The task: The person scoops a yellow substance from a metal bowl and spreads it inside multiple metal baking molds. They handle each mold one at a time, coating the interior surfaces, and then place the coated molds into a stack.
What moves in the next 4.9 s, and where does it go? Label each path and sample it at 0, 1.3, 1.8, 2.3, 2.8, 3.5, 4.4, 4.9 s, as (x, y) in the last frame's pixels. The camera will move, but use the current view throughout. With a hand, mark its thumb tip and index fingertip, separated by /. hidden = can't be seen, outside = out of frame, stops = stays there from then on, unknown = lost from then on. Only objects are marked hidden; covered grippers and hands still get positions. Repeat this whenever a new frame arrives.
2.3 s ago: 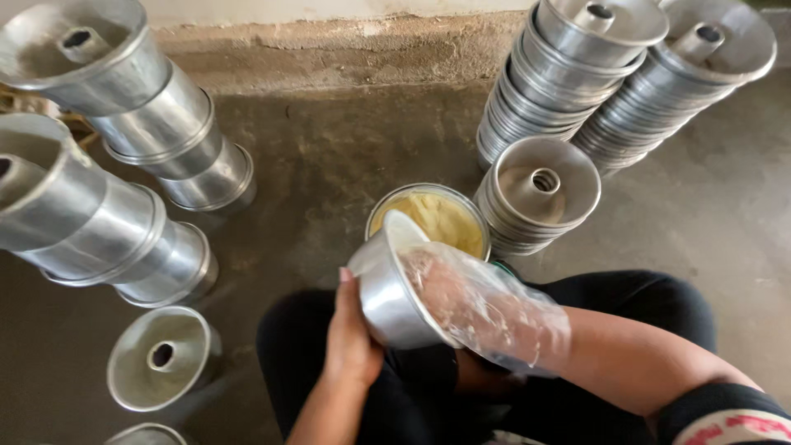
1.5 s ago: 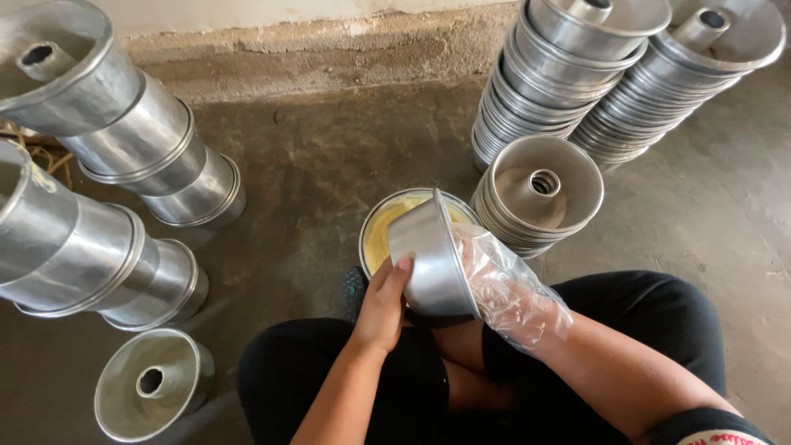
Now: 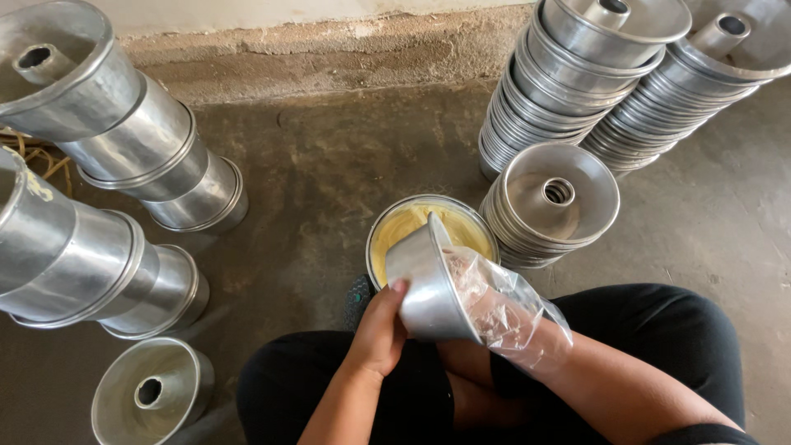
aluminum tube cake mold: (433, 282) (447, 243) (439, 255) (449, 257) (455, 262) (458, 263) (443, 261) (459, 246)
left hand: (392, 277)/(416, 270) (442, 249)/(441, 234) (408, 236)/(425, 239) (439, 261)/(441, 252) (445, 262)/(447, 255) (446, 266)/(447, 258) (416, 247)/(435, 249) (452, 297)/(440, 257)
right hand: (437, 266)/(425, 267) (458, 239)/(436, 217) (450, 242)/(429, 233) (467, 247)/(447, 238) (465, 245)/(446, 240) (469, 245)/(452, 237) (452, 241)/(432, 240) (449, 222)/(427, 226)

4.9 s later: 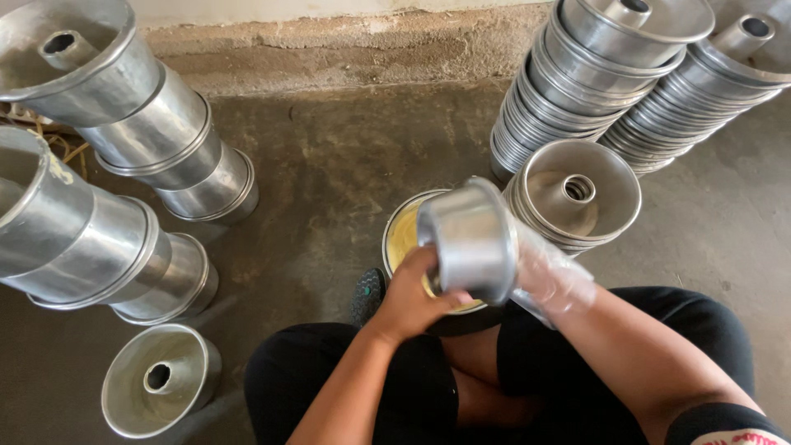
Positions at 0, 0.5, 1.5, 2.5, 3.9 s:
aluminum tube cake mold: (468, 241) (465, 239) (438, 249) (442, 240) (415, 248)
left hand: (460, 291)/(449, 251) (449, 278)/(444, 248) (414, 244)/(431, 238) (416, 258)/(429, 239) (358, 227)/(384, 223)
right hand: (459, 217)/(436, 221) (454, 207)/(431, 214) (456, 224)/(432, 234) (439, 202)/(415, 222) (421, 228)/(404, 220)

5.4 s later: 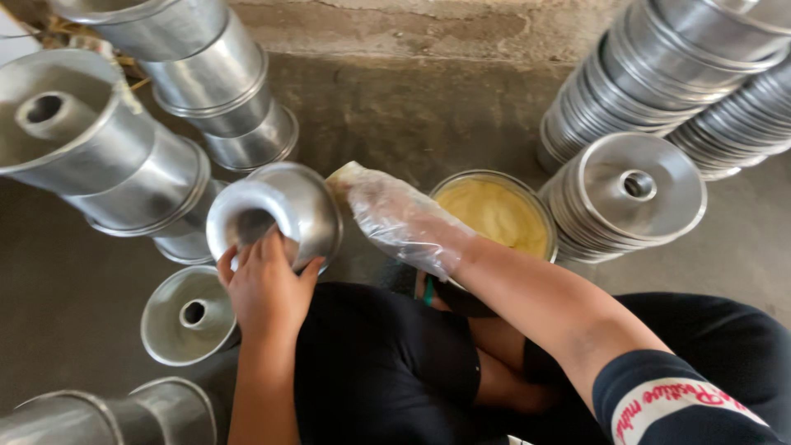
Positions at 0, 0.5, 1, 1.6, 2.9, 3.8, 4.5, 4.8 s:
aluminum tube cake mold: (274, 222) (198, 288) (187, 306) (189, 304) (189, 304) (181, 315) stops
left hand: (320, 262)/(281, 232) (251, 309)/(206, 285) (241, 320)/(194, 300) (239, 318)/(194, 297) (246, 313)/(195, 291) (286, 258)/(270, 238) (490, 177)/(498, 169) (573, 173)/(568, 170)
right hand: (349, 194)/(330, 194) (272, 238)/(256, 239) (258, 254)/(243, 257) (256, 262)/(239, 264) (266, 261)/(258, 261) (356, 217)/(346, 211) (621, 163)/(610, 146) (681, 167)/(675, 151)

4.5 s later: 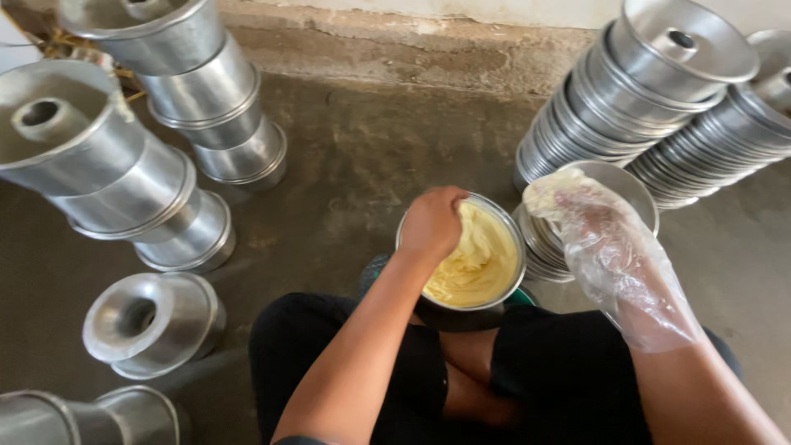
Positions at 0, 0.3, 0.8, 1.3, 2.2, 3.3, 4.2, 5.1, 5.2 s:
aluminum tube cake mold: (606, 204) (606, 204) (594, 207) (593, 209) (552, 184) (417, 201) (426, 219) stops
left hand: (456, 200)/(464, 194) (535, 200)/(531, 197) (550, 203)/(532, 187) (541, 196)/(533, 184) (514, 199)/(480, 161) (348, 200)/(372, 194) (391, 215)/(404, 214) (429, 237)/(428, 227) (413, 226)/(422, 224)
right hand: (567, 194)/(559, 178) (627, 199)/(623, 185) (630, 204)/(632, 194) (632, 203)/(636, 192) (597, 171)/(582, 164) (473, 225)/(465, 222) (439, 248)/(424, 249) (437, 258)/(422, 237) (426, 269)/(411, 250)

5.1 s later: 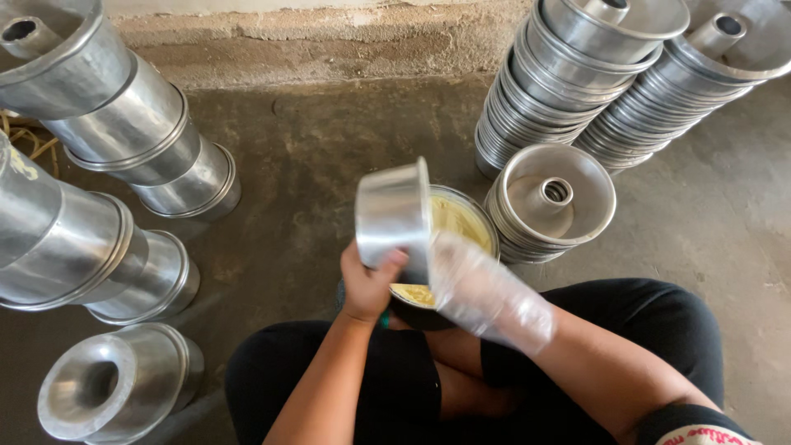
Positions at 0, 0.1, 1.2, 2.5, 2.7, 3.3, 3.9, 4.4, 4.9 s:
aluminum tube cake mold: (394, 220) (390, 222) (408, 214) (404, 241) (407, 239) (414, 242) (419, 244) stops
left hand: (396, 244)/(395, 232) (378, 234)/(389, 228) (390, 243)/(389, 216) (343, 232)/(381, 219) (355, 234)/(387, 223) (363, 241)/(389, 235) (368, 244)/(395, 235) (368, 241)/(395, 233) (361, 234)/(392, 229)
right hand: (406, 266)/(387, 245) (397, 277)/(379, 260) (415, 225)/(399, 216) (422, 228)/(406, 216) (412, 234)/(395, 222) (416, 255)/(397, 252) (414, 258)/(395, 254) (429, 249)/(414, 236) (436, 236)/(421, 219)

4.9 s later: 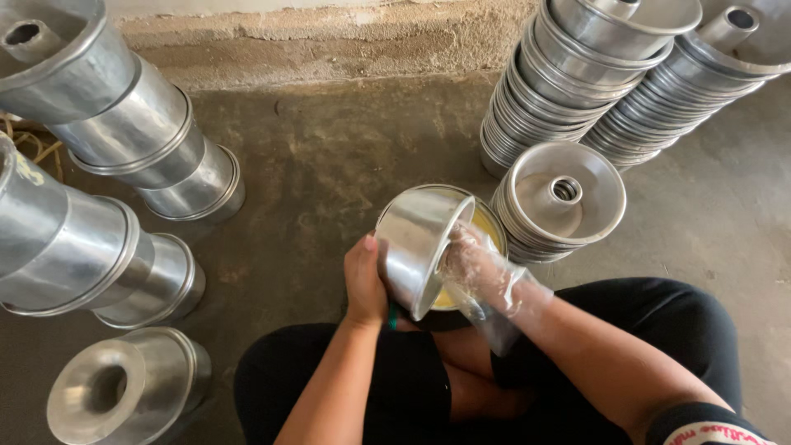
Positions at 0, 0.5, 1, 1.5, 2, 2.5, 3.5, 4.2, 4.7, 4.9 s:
aluminum tube cake mold: (424, 251) (424, 257) (426, 252) (420, 240) (423, 239) (422, 246) (415, 228) (416, 238) (458, 233) (439, 229)
left hand: (367, 237)/(397, 232) (366, 235)/(395, 236) (367, 234)/(399, 237) (369, 238)/(398, 229) (379, 243)/(399, 232) (368, 239)/(392, 234) (351, 224)/(380, 216) (362, 224)/(399, 220) (442, 275)/(439, 242) (413, 246)/(423, 228)
right hand: (441, 237)/(426, 220) (448, 245)/(428, 223) (446, 238)/(432, 220) (439, 248)/(421, 232) (432, 255)/(412, 244) (431, 256)/(414, 238) (413, 239)/(402, 228) (429, 206)/(403, 200) (460, 182)/(439, 199) (446, 199)/(425, 212)

